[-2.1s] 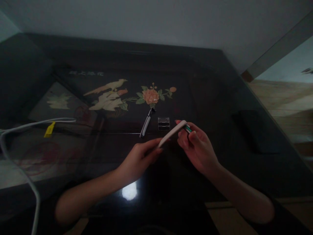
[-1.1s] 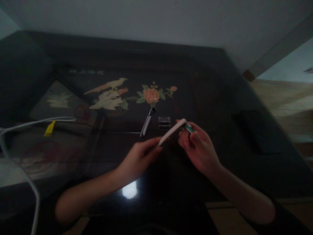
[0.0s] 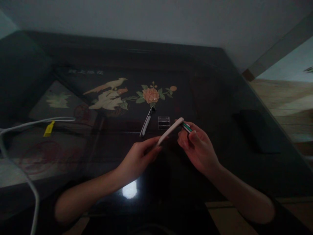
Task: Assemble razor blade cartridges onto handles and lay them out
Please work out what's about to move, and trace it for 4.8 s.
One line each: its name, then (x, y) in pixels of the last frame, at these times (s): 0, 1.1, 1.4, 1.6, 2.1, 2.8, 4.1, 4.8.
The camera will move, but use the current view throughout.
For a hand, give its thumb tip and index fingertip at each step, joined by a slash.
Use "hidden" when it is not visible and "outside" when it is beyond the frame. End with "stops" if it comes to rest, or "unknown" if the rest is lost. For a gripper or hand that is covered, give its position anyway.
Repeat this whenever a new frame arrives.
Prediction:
white-handled cleaning brush: (170, 130) (173, 133) (176, 136) (172, 131) (176, 137) (171, 130) (176, 137) (171, 132)
left hand: (162, 147)/(166, 138) (165, 152)/(170, 142) (165, 154)/(170, 143) (162, 149)/(167, 139) (165, 155)/(171, 144) (162, 148)/(166, 138) (165, 155)/(171, 143) (163, 150)/(168, 140)

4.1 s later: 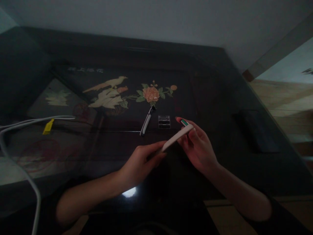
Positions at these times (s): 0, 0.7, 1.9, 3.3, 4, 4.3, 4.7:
white-handled cleaning brush: (177, 136) (172, 132) (176, 137) (170, 130) (175, 135) (171, 130) (177, 138)
left hand: (165, 154)/(172, 142) (164, 149)/(168, 139) (167, 155)/(172, 145) (163, 147)/(167, 139) (166, 153)/(171, 144) (164, 148)/(168, 139) (167, 156)/(172, 146)

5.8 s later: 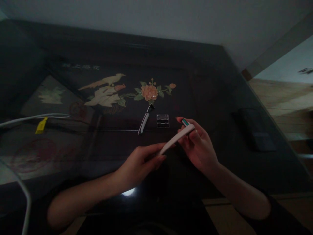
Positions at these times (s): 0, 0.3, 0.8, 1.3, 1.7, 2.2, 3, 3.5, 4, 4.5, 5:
white-handled cleaning brush: (177, 137) (171, 129) (177, 137) (170, 130) (173, 133) (170, 130) (175, 136) (172, 134) (174, 134) (174, 134) (173, 132)
left hand: (166, 157)/(173, 145) (162, 150)/(167, 139) (166, 157)/(171, 145) (163, 148)/(167, 139) (165, 153)/(171, 142) (163, 149)/(168, 139) (165, 155)/(171, 143) (164, 152)/(169, 141) (164, 153)/(169, 141) (164, 154)/(170, 142) (163, 151)/(168, 140)
right hand: (189, 130)/(179, 121) (191, 131)/(180, 124) (190, 130)/(179, 121) (191, 132)/(182, 127) (191, 130)/(179, 121) (192, 130)/(181, 125) (191, 130)/(179, 122) stops

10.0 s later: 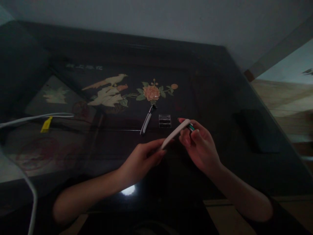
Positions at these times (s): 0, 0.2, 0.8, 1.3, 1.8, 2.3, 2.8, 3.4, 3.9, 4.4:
white-handled cleaning brush: (175, 133) (179, 137) (173, 128) (158, 116) (164, 122) (171, 142) (164, 133) (157, 124) (157, 129) (160, 132)
razor cartridge with green strip: (191, 127) (188, 124) (190, 125) (180, 128) (165, 140) (162, 141) (160, 142) (163, 141) (161, 144) (161, 146)
left hand: (166, 152)/(171, 141) (168, 156)/(175, 145) (164, 147)/(169, 139) (158, 136)/(159, 129) (159, 143)/(160, 133) (159, 148)/(164, 143) (161, 144)/(161, 139) (162, 145)/(162, 138) (163, 148)/(163, 143) (164, 149)/(164, 144)
right hand: (192, 129)/(180, 122) (191, 129)/(181, 121) (193, 126)/(183, 124) (184, 129)/(168, 127) (170, 142)/(157, 140) (165, 146)/(158, 151) (162, 141)/(159, 152) (165, 139)/(167, 146) (166, 144)/(162, 144) (169, 146)/(157, 147)

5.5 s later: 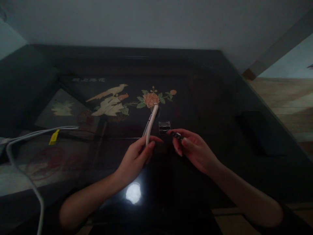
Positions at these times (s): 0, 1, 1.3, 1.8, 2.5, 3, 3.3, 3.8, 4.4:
white-handled cleaning brush: (151, 124) (169, 135) (168, 134) (169, 135) (169, 135) (174, 141) (175, 142) (170, 134) (176, 141)
razor cartridge with green strip: (177, 136) (185, 131) (185, 131) (183, 131) (183, 131) (183, 129) (184, 129) (185, 133) (185, 129)
left hand: (156, 141)/(161, 143) (161, 151)/(165, 155) (161, 150)/(163, 155) (162, 151)/(164, 157) (162, 151)/(164, 156) (164, 156)/(168, 160) (164, 157)/(168, 160) (160, 149)/(164, 151) (162, 155)/(167, 157)
right hand: (180, 138)/(168, 135) (186, 134)/(176, 126) (184, 135)/(178, 128) (181, 134)/(178, 128) (180, 134)/(177, 129) (181, 135)/(179, 126) (180, 137)/(180, 126) (181, 139)/(179, 127) (182, 139)/(182, 126)

